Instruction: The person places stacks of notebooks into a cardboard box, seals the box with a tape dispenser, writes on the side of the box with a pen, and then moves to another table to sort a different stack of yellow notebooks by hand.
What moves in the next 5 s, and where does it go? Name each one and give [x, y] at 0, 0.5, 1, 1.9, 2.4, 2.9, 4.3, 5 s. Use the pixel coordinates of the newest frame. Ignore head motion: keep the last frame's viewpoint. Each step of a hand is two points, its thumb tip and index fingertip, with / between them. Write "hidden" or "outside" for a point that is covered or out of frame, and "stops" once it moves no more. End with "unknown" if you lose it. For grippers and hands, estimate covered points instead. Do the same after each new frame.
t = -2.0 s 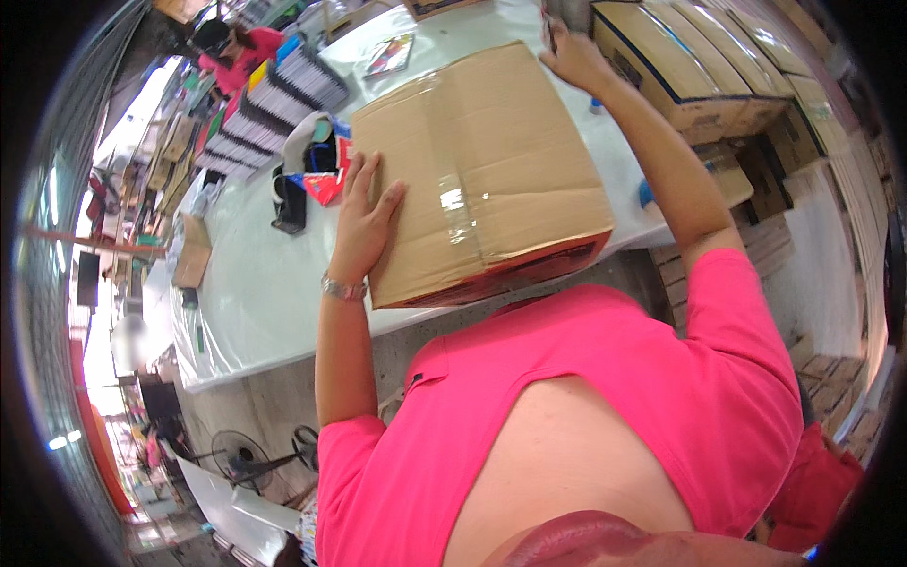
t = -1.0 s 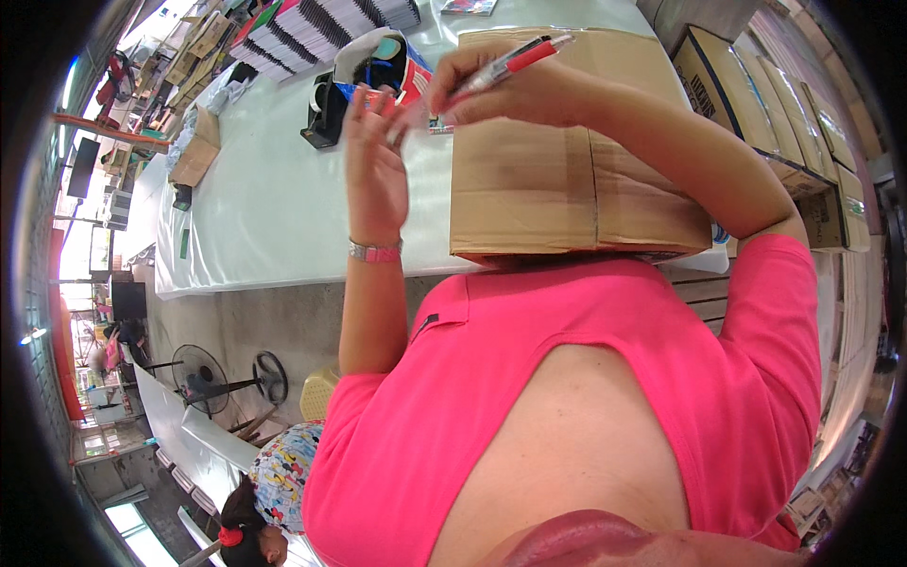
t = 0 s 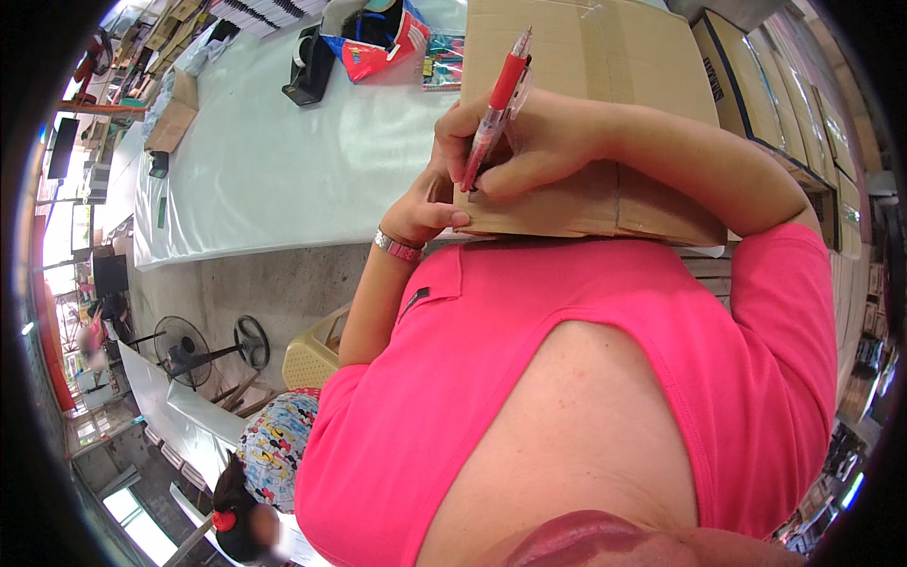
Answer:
red and black pens: [497, 112] [499, 98] [499, 97] [506, 102] [504, 86] [497, 92] hidden hidden
small blue stamp: hidden hidden hidden hidden hidden hidden [673, 18] [751, 48]
left hand: [469, 219]/[474, 124] [470, 216]/[475, 119] [469, 216]/[477, 123] [467, 214]/[470, 118] [466, 213]/[470, 115] [464, 212]/[470, 118] [430, 133]/[457, 106] [457, 130]/[470, 102]
right hand: [493, 184]/[480, 177] [489, 171]/[477, 162] [489, 172]/[476, 163] [496, 173]/[488, 164] [498, 164]/[490, 155] [491, 161]/[487, 153] [689, 10]/[683, 19] [491, 173]/[502, 158]

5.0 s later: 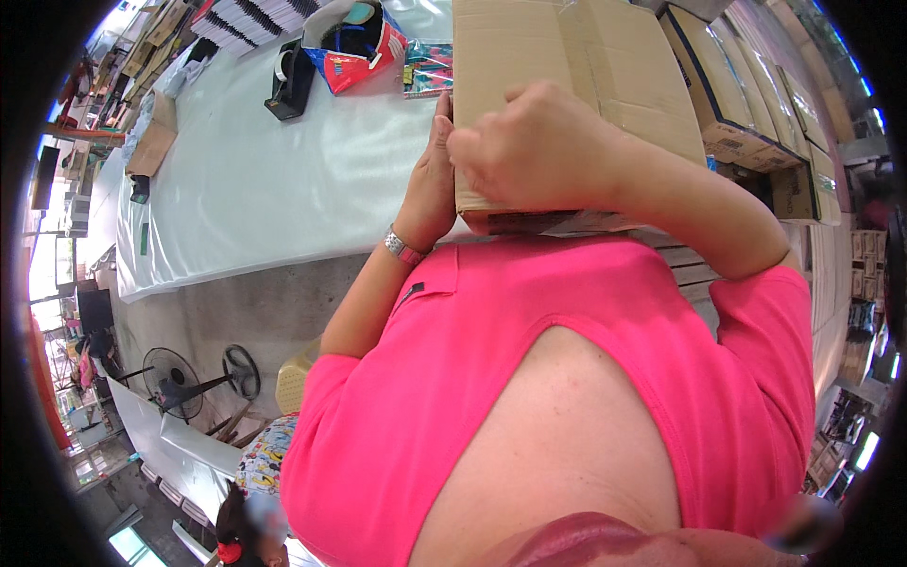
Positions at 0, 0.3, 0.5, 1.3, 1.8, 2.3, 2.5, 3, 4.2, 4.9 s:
sealed cardboard box: [574, 111] [572, 110] [568, 112] [527, 110] [531, 142] [529, 140] [544, 163] [639, 253] [757, 377] [729, 509]
small blue stamp: [713, 30] [736, 39] [685, 104] [687, 143] stops
left hand: [447, 124]/[454, 101] [438, 113]/[444, 97] [434, 117]/[439, 95] outside [352, 62]/[383, 77] outside/[456, 7] outside/[510, 19] [699, 139]/[693, 148] [822, 341]/[816, 346] [760, 460]/[757, 460]
right hand: [484, 159]/[493, 145] [727, 25]/[729, 30] [680, 100]/[687, 95] [602, 221]/[589, 221] [606, 202]/[578, 185] [594, 225]/[569, 215] [609, 240]/[585, 230] [654, 315]/[635, 303] [700, 413]/[700, 398] [691, 554]/[689, 548]

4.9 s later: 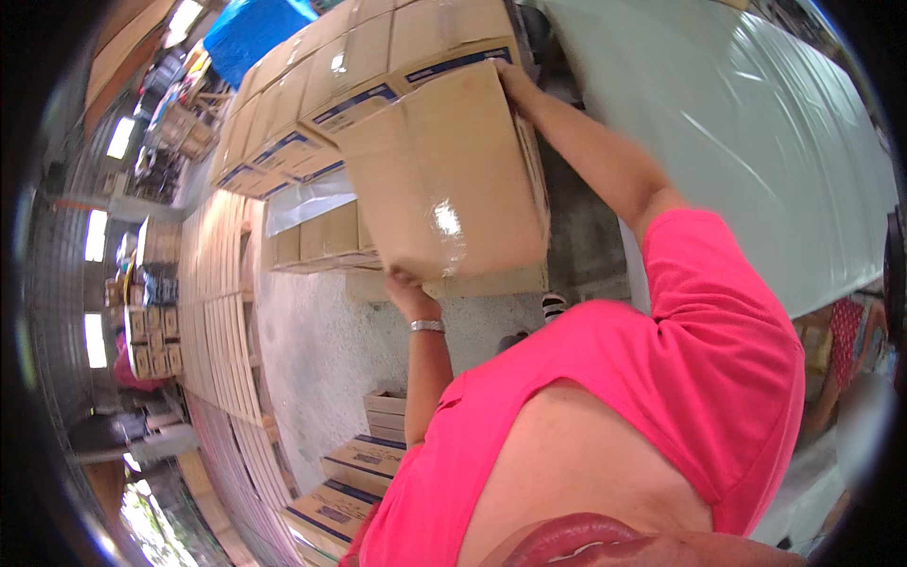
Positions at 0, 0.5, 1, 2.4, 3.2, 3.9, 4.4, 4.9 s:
sealed cardboard box: [446, 173] [456, 141] [445, 163] hidden hidden hidden hidden hidden
red and black pens: hidden hidden hidden outside outside outside [756, 506] [784, 427]
blue packing tape dispenser: outside outside outside outside outside outside [775, 496] [793, 431]
left hand: [389, 271]/[392, 264] [364, 205]/[366, 203] [441, 108]/[422, 71] unknown
right hand: [496, 66]/[488, 75] [517, 118]/[528, 114] [618, 228]/[625, 217] outside outside outside [749, 511]/[739, 513] [775, 436]/[772, 436]

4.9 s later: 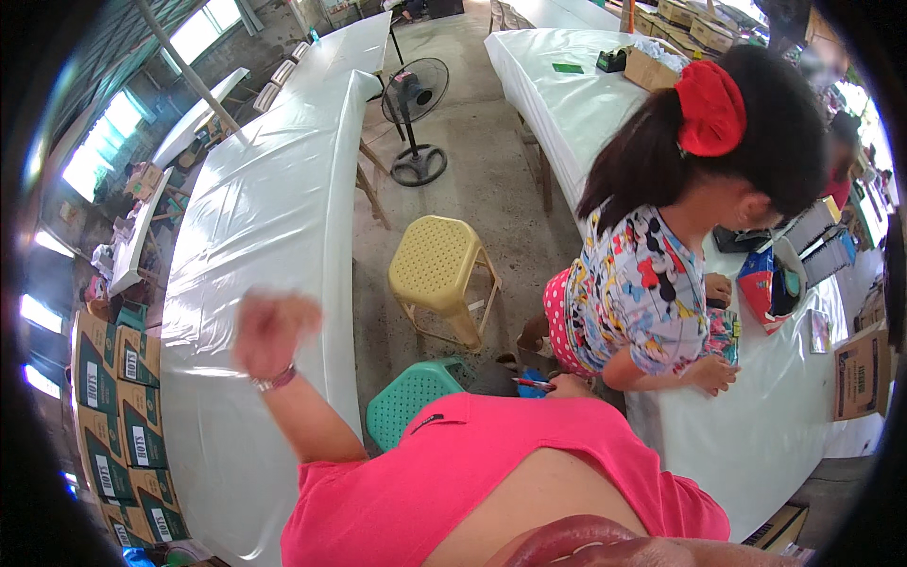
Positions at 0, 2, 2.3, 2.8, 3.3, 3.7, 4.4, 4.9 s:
red and black pens: [534, 383] [590, 127] [586, 123] [555, 82] [525, 43] [504, 34] [483, 20] outside
blue packing tape dispenser: [533, 384] [602, 113] [594, 110] [557, 70] [526, 32] [505, 24] [480, 15] outside
small green notebook: [567, 68] [567, 68] [570, 77] [522, 34] outside [458, 5] outside [424, 1]
left hand: [258, 332]/[279, 304] [550, 87]/[546, 78] [560, 88]/[559, 78] [516, 44]/[519, 47] [473, 8]/[478, 10] [453, 17]/[456, 19] [435, 4]/[437, 5] [419, 11]/[419, 13]
right hand: [546, 399]/[550, 391] [592, 132]/[597, 135] [582, 126]/[589, 131] [552, 83]/[557, 87] [526, 45]/[530, 46] [507, 33]/[511, 35] [485, 19]/[488, 22] outside/[466, 0]

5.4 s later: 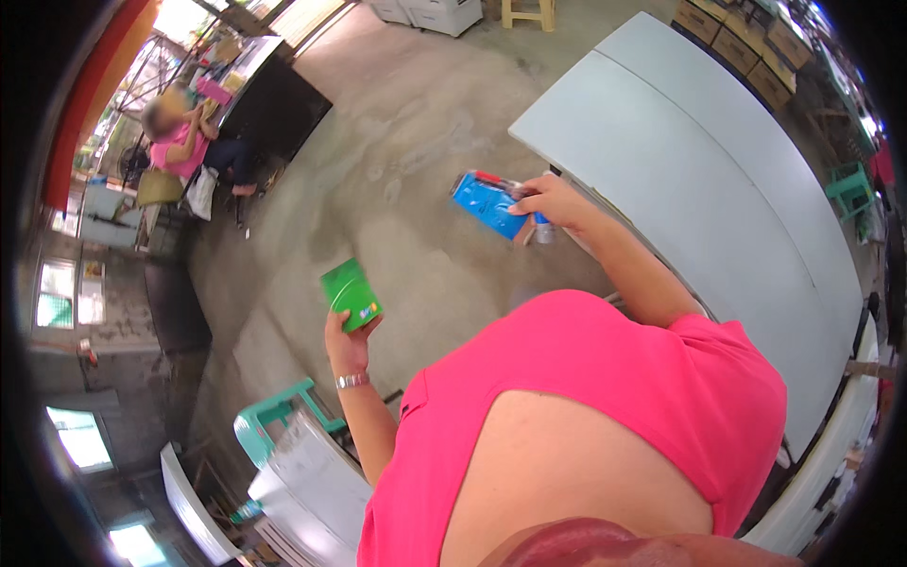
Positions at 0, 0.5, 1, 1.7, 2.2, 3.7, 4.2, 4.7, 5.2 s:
red and black pens: [503, 184] [487, 53] [527, 25] outside outside outside outside outside outside
blue packing tape dispenser: [496, 207] [482, 64] [518, 28] outside outside outside outside stops
small green notebook: [350, 295] [365, 111] [417, 4] outside outside outside outside outside outside
left hand: [346, 310]/[351, 292] [352, 128]/[361, 119] [409, 10]/[418, 10] outside outside outside outside outside outside
right hand: [515, 211]/[515, 205] [491, 71]/[499, 74] [522, 34]/[528, 40] outside outside outside outside outside outside

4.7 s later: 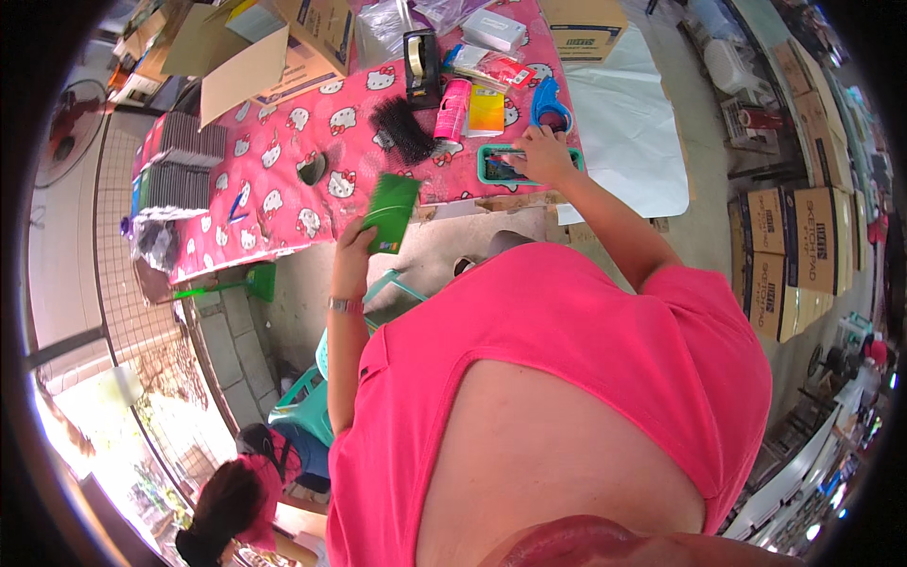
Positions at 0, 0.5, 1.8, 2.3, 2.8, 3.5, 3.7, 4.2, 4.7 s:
red and black pens: [510, 156] [528, 154] hidden hidden hidden hidden hidden hidden hidden
small green notebook: [390, 213] [549, 69] [521, 72] [485, 64] stops
blue-handled pliers: [237, 210] [237, 210] [237, 210] [237, 210] [238, 211] [301, 186] [293, 160] [262, 135] hidden
small dark tape roll: [312, 169] [312, 169] [312, 169] [312, 169] [318, 176] [367, 140] [249, 118] hidden hidden
left hand: [375, 230]/[382, 218] [397, 167]/[393, 155] [299, 303]/[303, 301] [291, 280]/[297, 278] [265, 225]/[262, 218] [297, 202]/[303, 188] [285, 180]/[297, 170] [254, 52]/[254, 51] [254, 39]/[252, 30]
right hand: [503, 163]/[516, 143] [558, 66]/[561, 57] [537, 77]/[560, 82] [502, 64]/[523, 55] [333, 192]/[324, 183] [341, 162]/[341, 153] [247, 83]/[254, 81] [314, 22]/[314, 30] [308, 25]/[303, 31]

